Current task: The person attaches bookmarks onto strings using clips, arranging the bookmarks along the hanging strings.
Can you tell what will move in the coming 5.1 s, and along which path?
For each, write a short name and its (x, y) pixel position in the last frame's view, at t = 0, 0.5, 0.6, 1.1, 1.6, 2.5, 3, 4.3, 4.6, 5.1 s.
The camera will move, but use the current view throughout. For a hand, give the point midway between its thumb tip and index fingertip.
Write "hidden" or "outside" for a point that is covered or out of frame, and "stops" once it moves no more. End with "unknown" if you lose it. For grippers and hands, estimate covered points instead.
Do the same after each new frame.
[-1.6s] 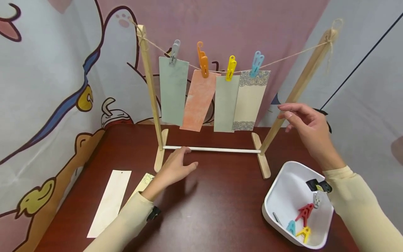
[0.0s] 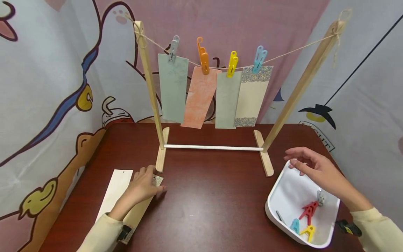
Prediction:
pale yellow bookmark with patterned ends: (140, 210) (140, 210) (140, 210) (139, 212) (142, 214) (143, 210) (145, 209) (176, 194) (183, 189) (197, 178)
light blue clip: (295, 226) (295, 226) (295, 226) (295, 226) (295, 226) (296, 226) (292, 222) (291, 190) (293, 190) (298, 175)
left hand: (165, 179) (158, 182) (158, 182) (155, 186) (155, 190) (154, 185) (149, 185) (172, 174) (182, 168) (194, 160)
right hand: (293, 160) (296, 180) (295, 184) (291, 199) (291, 213) (304, 228) (301, 225) (298, 194) (298, 188) (305, 177)

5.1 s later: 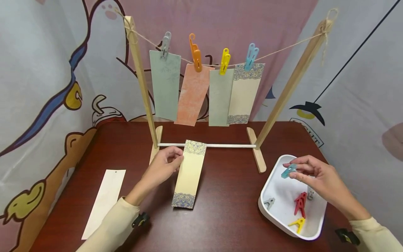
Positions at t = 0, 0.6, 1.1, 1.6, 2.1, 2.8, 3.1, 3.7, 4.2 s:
pale yellow bookmark with patterned ends: (190, 174) (205, 162) (223, 153) (236, 143) (254, 134) (264, 123) (267, 117) (273, 107) (271, 100)
light blue clip: (289, 171) (294, 160) (296, 146) (296, 132) (293, 120) (295, 102) (293, 87) (296, 56) (293, 45)
left hand: (188, 158) (202, 149) (219, 140) (232, 132) (249, 121) (260, 110) (263, 103) (269, 93) (268, 87)
right hand: (296, 172) (303, 158) (305, 144) (307, 132) (304, 117) (306, 98) (304, 82) (308, 48) (307, 36)

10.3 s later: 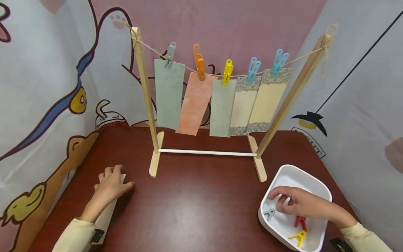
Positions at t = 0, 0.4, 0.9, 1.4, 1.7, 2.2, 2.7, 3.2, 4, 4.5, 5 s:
plain off-white bookmark: (107, 212) (107, 211) (107, 211) (107, 210) (108, 211) (113, 212) (115, 213) (130, 200) (144, 183) (160, 174) (185, 165)
gray clip: (270, 213) (270, 213) (272, 220) (266, 213) (267, 212) (270, 199) (271, 196) (280, 187) (283, 178) (285, 169) (292, 157)
left hand: (130, 176) (122, 177) (116, 181) (117, 186) (112, 188) (122, 193) (122, 190) (132, 178) (144, 167) (162, 158) (189, 147)
right hand: (279, 205) (276, 213) (277, 223) (270, 219) (271, 217) (271, 202) (274, 199) (283, 187) (286, 177) (289, 167) (299, 155)

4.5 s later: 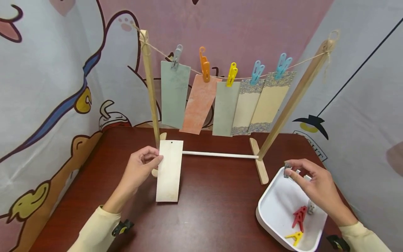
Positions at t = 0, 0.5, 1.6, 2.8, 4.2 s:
plain off-white bookmark: (169, 171) (195, 161) (239, 148) (280, 123) (295, 108)
gray clip: (287, 171) (294, 159) (304, 139) (319, 101) (323, 55)
left hand: (166, 158) (193, 148) (236, 135) (279, 110) (295, 94)
right hand: (291, 169) (301, 157) (315, 136) (333, 97) (339, 47)

